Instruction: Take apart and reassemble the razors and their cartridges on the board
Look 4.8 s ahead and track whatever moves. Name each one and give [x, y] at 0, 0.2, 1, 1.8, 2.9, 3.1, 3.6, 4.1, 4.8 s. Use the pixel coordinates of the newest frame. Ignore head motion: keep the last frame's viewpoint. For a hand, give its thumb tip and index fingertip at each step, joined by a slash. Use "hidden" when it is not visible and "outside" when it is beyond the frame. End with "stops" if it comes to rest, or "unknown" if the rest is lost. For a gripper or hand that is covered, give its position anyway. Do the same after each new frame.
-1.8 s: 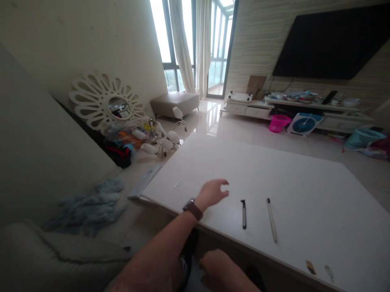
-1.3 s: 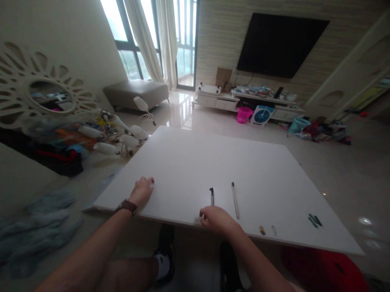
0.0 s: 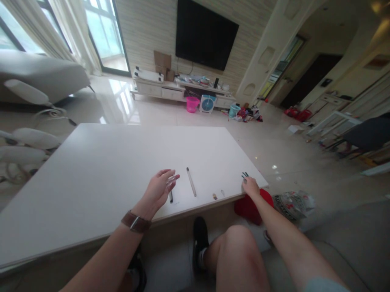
clear plastic cartridge holder: [171, 179] [170, 178] [159, 184] [164, 173] [165, 174] [166, 175] stops
dark razor cartridge: [243, 177] [241, 180] [179, 169] [175, 161] [176, 163] [177, 163] [172, 164] [169, 168] [169, 169]
left hand: [174, 172]/[171, 172] [170, 171]/[171, 171] [160, 175]/[160, 175] [164, 170]/[166, 167] [166, 172]/[166, 168] [166, 172]/[165, 171] [170, 169]/[171, 169] [171, 169]/[171, 172] [171, 173]/[171, 171]
right hand: [244, 182]/[243, 180] [242, 182]/[241, 182] [185, 167]/[188, 166] [178, 161]/[181, 160] [178, 167]/[180, 163] [180, 162]/[182, 161] [174, 166]/[174, 166] [173, 170]/[169, 171] [173, 170]/[170, 172]

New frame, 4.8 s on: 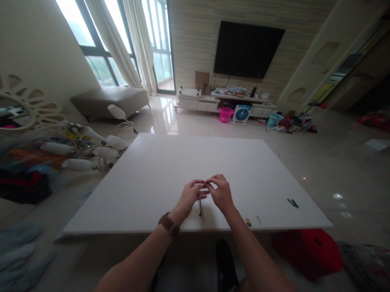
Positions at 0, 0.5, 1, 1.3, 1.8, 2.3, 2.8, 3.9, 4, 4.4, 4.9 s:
clear plastic cartridge holder: [202, 189] [201, 185] [201, 186] [202, 186] [203, 184] [206, 189] [202, 190] [193, 179] [195, 179] [198, 185] [200, 182]
dark razor cartridge: [205, 182] [203, 179] [203, 182] [203, 182] [204, 180] [205, 185] [202, 185] [194, 173] [196, 174] [199, 179] [201, 177]
dark razor cartridge: [291, 202] [291, 202] [291, 202] [291, 202] [291, 202] [291, 202] [289, 207] [193, 177] [196, 178] [203, 185] [203, 182]
left hand: [204, 186]/[204, 183] [204, 181]/[202, 180] [202, 180]/[200, 180] [204, 181]/[201, 182] [199, 179]/[201, 178] [204, 183]/[205, 183] [201, 183]/[201, 183] [191, 174]/[194, 171] [194, 174]/[197, 172] [199, 184]/[201, 177] [202, 180]/[202, 174]
right hand: [206, 182]/[203, 185] [208, 181]/[205, 177] [212, 178]/[209, 178] [211, 180]/[209, 179] [218, 188]/[215, 186] [270, 200]/[270, 195] [290, 210]/[287, 209] [197, 179]/[195, 179] [199, 179]/[196, 179] [202, 183]/[199, 185] [208, 180]/[207, 175]

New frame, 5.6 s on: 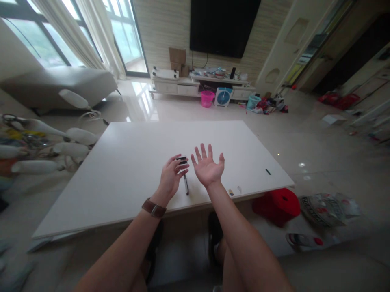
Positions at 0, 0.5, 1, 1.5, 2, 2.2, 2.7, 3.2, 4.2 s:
clear plastic cartridge holder: [182, 162] [174, 152] [175, 155] [178, 158] [178, 162] [178, 162] [181, 159] [177, 155] [168, 163]
dark razor cartridge: [182, 158] [173, 149] [174, 152] [178, 155] [177, 159] [178, 159] [181, 156] [176, 153] [167, 161]
dark razor cartridge: [183, 162] [173, 148] [171, 155] [175, 156] [173, 159] [173, 160] [179, 159] [173, 153] [154, 171]
dark razor cartridge: [268, 172] [268, 172] [268, 172] [268, 172] [268, 172] [268, 172] [268, 172] [268, 172] [193, 158]
left hand: [181, 161]/[181, 156] [167, 154]/[169, 146] [170, 156]/[172, 147] [178, 157]/[176, 153] [179, 160]/[178, 156] [180, 159]/[179, 156] [173, 157]/[179, 154] [164, 156]/[174, 149] [160, 162]/[166, 155]
right hand: [221, 152]/[210, 144] [198, 161]/[208, 143] [201, 162]/[214, 144] [209, 151]/[205, 144] [206, 151]/[199, 147] [205, 151]/[198, 147] [212, 162]/[214, 153] [267, 177]/[266, 171] [197, 158]/[199, 156]

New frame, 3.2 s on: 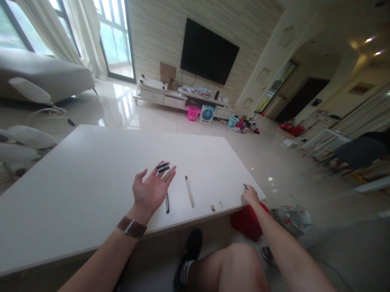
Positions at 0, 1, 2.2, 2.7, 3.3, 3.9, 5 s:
clear plastic cartridge holder: [163, 169] [152, 178] [164, 178] [167, 175] [164, 174] [171, 186] [172, 187]
dark razor cartridge: [162, 166] [151, 175] [163, 173] [167, 171] [163, 169] [174, 183] [174, 184]
dark razor cartridge: [164, 170] [153, 179] [164, 177] [167, 175] [163, 174] [172, 186] [172, 187]
dark razor cartridge: [246, 187] [180, 174] [165, 180] [168, 177] [162, 178] [168, 189] [168, 192]
left hand: [149, 169]/[161, 162] [143, 176]/[150, 169] [164, 177]/[165, 168] [170, 179]/[169, 167] [161, 168]/[164, 167] [161, 174]/[167, 169] [153, 181]/[164, 172]
right hand: [245, 192]/[244, 186] [184, 173]/[186, 171] [168, 181]/[166, 179] [175, 169]/[173, 162] [168, 180]/[168, 164] [174, 174]/[178, 170] [191, 167]/[184, 157]

